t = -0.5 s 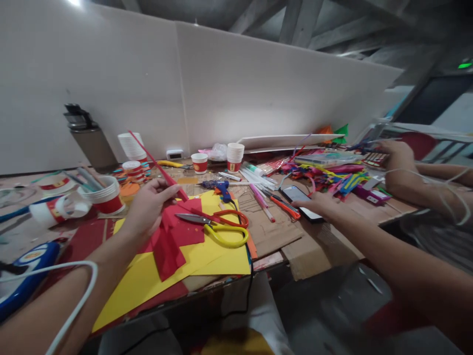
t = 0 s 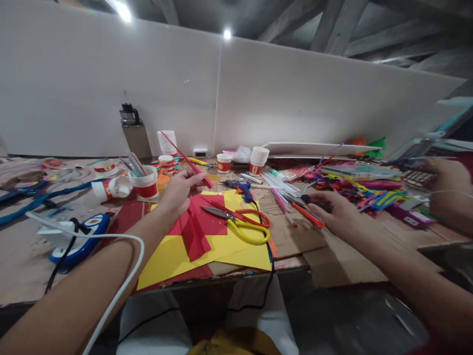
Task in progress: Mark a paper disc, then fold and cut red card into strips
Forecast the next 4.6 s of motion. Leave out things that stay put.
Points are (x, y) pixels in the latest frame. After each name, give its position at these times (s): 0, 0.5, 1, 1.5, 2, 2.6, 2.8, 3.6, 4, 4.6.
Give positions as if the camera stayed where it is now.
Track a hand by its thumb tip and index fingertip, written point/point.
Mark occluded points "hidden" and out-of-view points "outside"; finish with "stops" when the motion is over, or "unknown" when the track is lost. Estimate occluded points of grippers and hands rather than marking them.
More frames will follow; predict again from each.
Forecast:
narrow red card strip: (188, 162) (188, 161) (190, 164) (182, 156) (180, 156) (189, 162) stops
scissors with yellow and red handles: (236, 221) (236, 221) (237, 220) (239, 216) (238, 188) (239, 197) stops
left hand: (206, 175)/(200, 175) (204, 172)/(195, 174) (202, 173)/(196, 174) (195, 166)/(189, 167) (192, 162)/(188, 163) (197, 168)/(195, 169) (199, 170)/(196, 171) (202, 171)/(200, 172) stops
right hand: (309, 204)/(309, 199) (234, 217)/(231, 211) (242, 208)/(241, 205) (256, 226)/(239, 206) (234, 200)/(226, 182) (229, 203)/(235, 210) stops

